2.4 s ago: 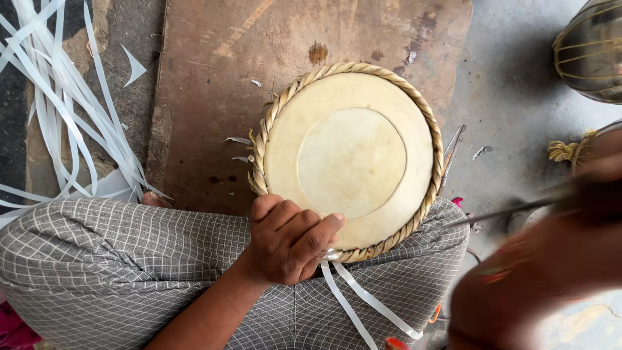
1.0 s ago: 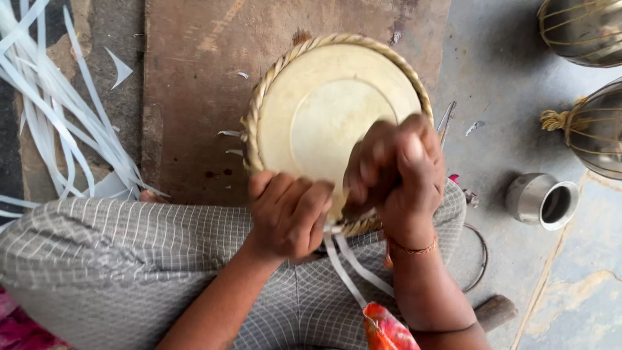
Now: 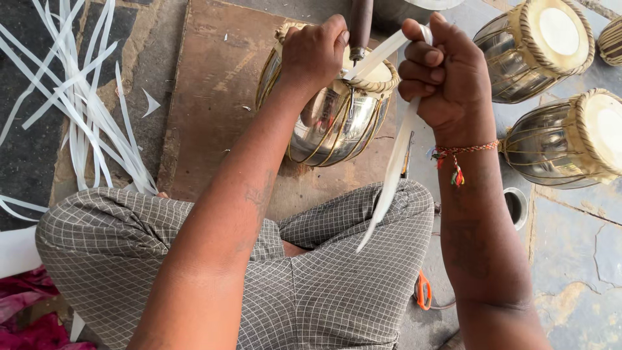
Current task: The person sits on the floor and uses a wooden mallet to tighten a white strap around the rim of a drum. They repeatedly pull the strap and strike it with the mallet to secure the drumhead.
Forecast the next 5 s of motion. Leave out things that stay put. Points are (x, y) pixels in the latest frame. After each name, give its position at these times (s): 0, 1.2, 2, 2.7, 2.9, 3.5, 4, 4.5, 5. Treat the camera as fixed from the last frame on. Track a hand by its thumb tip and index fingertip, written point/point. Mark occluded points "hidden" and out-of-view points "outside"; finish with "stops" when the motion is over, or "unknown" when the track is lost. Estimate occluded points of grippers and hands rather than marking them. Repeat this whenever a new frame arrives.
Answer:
wooden-handled awl: (361, 24) (484, 159) (358, 134) (358, 109) (343, 121) stops
white plastic strap: (408, 122) (353, 195) (353, 195) (353, 195) (353, 195) (337, 219) (305, 253) (294, 244) (285, 239)
metal drum with braided rim: (328, 102) (337, 131) (338, 130) (340, 119) (331, 125) stops
left hand: (346, 30)/(341, 34) (321, 164)/(324, 159) (324, 157)/(329, 146) (317, 134)/(324, 133) (306, 144)/(303, 140) (296, 196)/(305, 205) (271, 212)/(281, 217) (333, 265)/(340, 255) (306, 259)/(308, 253)
right hand: (442, 18)/(414, 29) (480, 93)/(435, 82) (425, 83)/(405, 92) (341, 83)/(355, 72) (356, 111)/(390, 83) (292, 258)/(304, 217) (353, 265)/(348, 267) (322, 269)/(323, 261) (320, 237)/(318, 225)

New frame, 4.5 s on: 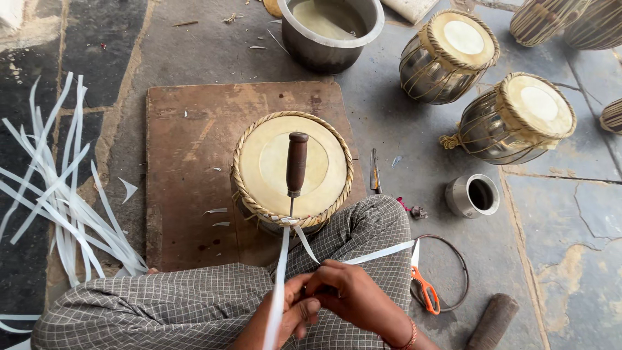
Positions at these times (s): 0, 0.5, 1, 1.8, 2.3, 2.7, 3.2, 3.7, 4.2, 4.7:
wooden-handled awl: (295, 167) (295, 167) (295, 167) (295, 167) (300, 170) (290, 166) (310, 239) (330, 314) stops
white plastic strap: (280, 287) (276, 284) (270, 289) (266, 284) (283, 262) (290, 253) (290, 255) (293, 258) (292, 252) (363, 114)
left hand: (322, 296)/(329, 285) (302, 298)/(303, 292) (276, 244)/(274, 243) (281, 235)/(278, 231) (279, 234)/(272, 225) (291, 238)/(304, 226) (293, 222)/(300, 211) (291, 222)/(292, 211) (292, 224)/(292, 211) (291, 225)/(290, 218)
right hand: (313, 304)/(312, 295) (304, 273)/(301, 262) outside (268, 343)/(265, 322) (297, 135)/(292, 122) (287, 139)/(276, 124) (344, 300)/(332, 285) (298, 213)/(305, 204) (294, 202)/(300, 201) (393, 68)/(390, 71)

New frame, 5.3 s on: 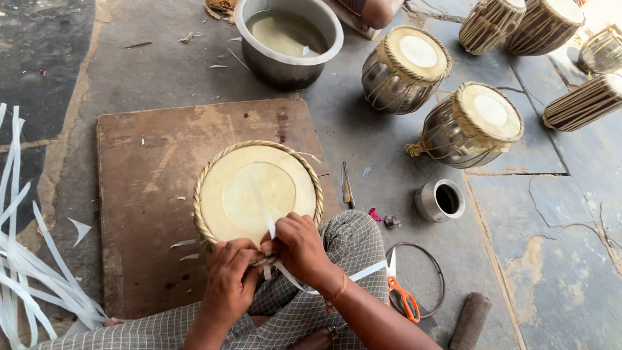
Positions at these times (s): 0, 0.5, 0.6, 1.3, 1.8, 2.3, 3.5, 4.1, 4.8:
wooden-handled awl: (313, 340) (313, 340) (313, 340) hidden hidden (344, 198) (274, 178) (264, 200) (264, 200)
white plastic strap: (272, 228) (307, 205) (317, 224) (288, 204) (288, 204) (288, 204) (288, 204) (265, 272) (291, 323)
metal drum with braided rim: (259, 202) (267, 186) (267, 186) (267, 186) (267, 186) (267, 186) (257, 175) (266, 187) (266, 187)
left hand: (260, 264)/(260, 252) (273, 244)/(270, 232) (275, 251)/(271, 242) (267, 256)/(262, 245) (267, 254)/(259, 237) (271, 240)/(264, 235) (275, 222)/(265, 222) (252, 271)/(255, 274) (265, 281)/(281, 274)
right hand: (266, 241)/(276, 241) (279, 242)/(280, 228) (274, 239)/(280, 233) (293, 235)/(300, 232) (318, 307)/(298, 281) (356, 181)/(340, 148) (271, 180)/(263, 183) (276, 298)/(281, 288) (326, 322)/(321, 341)

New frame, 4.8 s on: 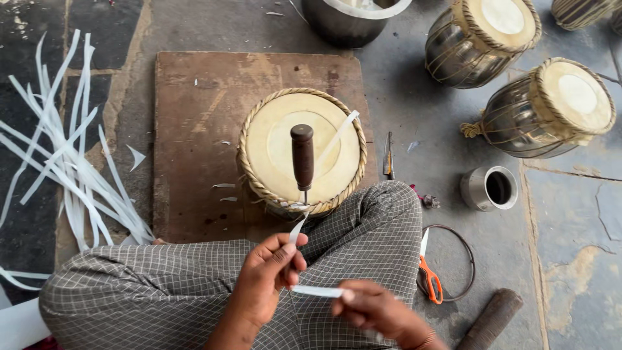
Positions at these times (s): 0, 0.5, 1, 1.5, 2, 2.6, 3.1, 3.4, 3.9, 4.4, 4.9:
wooden-handled awl: (303, 160) (303, 160) (303, 160) (303, 160) (303, 160) (303, 160) (291, 158) (298, 159) (438, 9) (309, 337) (314, 338)
white plastic strap: (311, 290) (316, 289) (315, 270) (326, 284) (272, 281) (274, 288) (320, 284) (319, 265) (312, 251) (313, 248) (309, 246)
left hand: (290, 246)/(305, 242) (330, 291)/(335, 264) (318, 293)/(320, 278) (302, 273)/(299, 275) (287, 225)/(288, 221) (293, 227)/(290, 222) (297, 223)/(285, 219) (291, 217)/(308, 205) (302, 214)/(311, 206) (306, 213)/(303, 184) (299, 207)/(293, 186)
right hand: (344, 294)/(338, 311) (329, 295)/(322, 281) (332, 289)/(331, 281) (333, 242)/(320, 237) (255, 335)/(245, 335) outside/(264, 345) (274, 141)/(278, 114) (286, 146)/(291, 117) (423, 19)/(412, 25) (320, 338)/(316, 327) (329, 314)/(321, 286)

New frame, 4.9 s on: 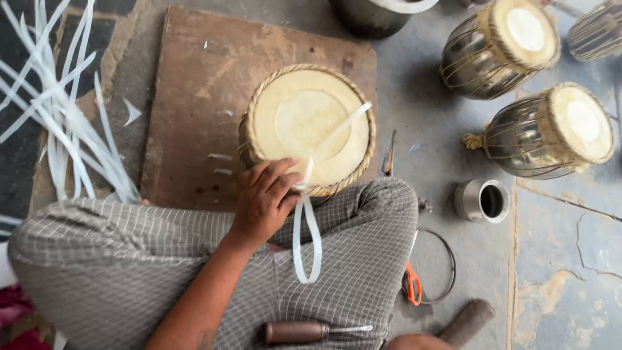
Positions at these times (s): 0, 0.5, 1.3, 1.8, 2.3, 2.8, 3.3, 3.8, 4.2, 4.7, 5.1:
wooden-handled awl: (303, 332) (303, 332) (303, 332) (303, 332) (303, 332) (303, 332) (303, 332) (344, 236) (386, 138) (340, 107) (332, 104)
white plastic strap: (306, 241) (307, 239) (349, 212) (344, 137) (361, 191) (390, 152) (331, 97) stops
left hand: (302, 200)/(301, 177) (305, 201)/(303, 184) (308, 201)/(307, 185) (309, 210)/(305, 187) (312, 200)/(308, 186) (314, 203)/(314, 188) (308, 216)/(321, 192) (314, 219)/(321, 192) (319, 209)/(324, 192) (317, 201)/(325, 189) (317, 200)/(324, 188)
right hand: (322, 313)/(317, 283) (302, 185)/(311, 185) (309, 184)/(313, 183) (327, 185)/(321, 169) (315, 173)/(316, 175) (328, 164)/(330, 161) (332, 231)/(333, 227) (347, 261)/(332, 223) (404, 115)/(423, 109) (343, 89)/(350, 79) (329, 88)/(335, 79)

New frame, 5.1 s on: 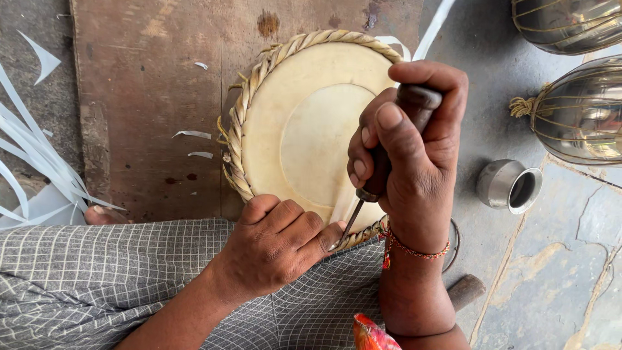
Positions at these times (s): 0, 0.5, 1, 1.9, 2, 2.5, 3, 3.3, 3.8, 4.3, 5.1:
wooden-handled awl: (391, 146) (414, 310) (429, 326) (399, 324) (424, 335) (362, 304) (341, 304) (341, 315) outside stops
white plastic strap: (426, 44) (426, 44) (426, 44) (426, 44) (426, 44) (426, 44) (426, 44) (373, 134) (406, 196) (474, 268) (388, 348)
left hand: (327, 238)/(338, 223) (333, 242)/(339, 228) (331, 254)/(338, 234) (330, 248)/(328, 230) (327, 248)/(325, 231) (325, 242)/(322, 227) (324, 234)/(318, 221) (336, 199)/(322, 192) (336, 220)/(342, 225) (347, 228)/(334, 220) outside/(369, 338)
right hand: (388, 107)/(400, 84) (485, 345)/outside (437, 345)/(441, 317) (391, 324)/(389, 279) (403, 322)/(394, 276) (360, 306)/(358, 266) (346, 287)/(328, 248) (339, 279)/(326, 240) (356, 212)/(332, 229) (457, 297)/(441, 289) (356, 339)/(346, 332)

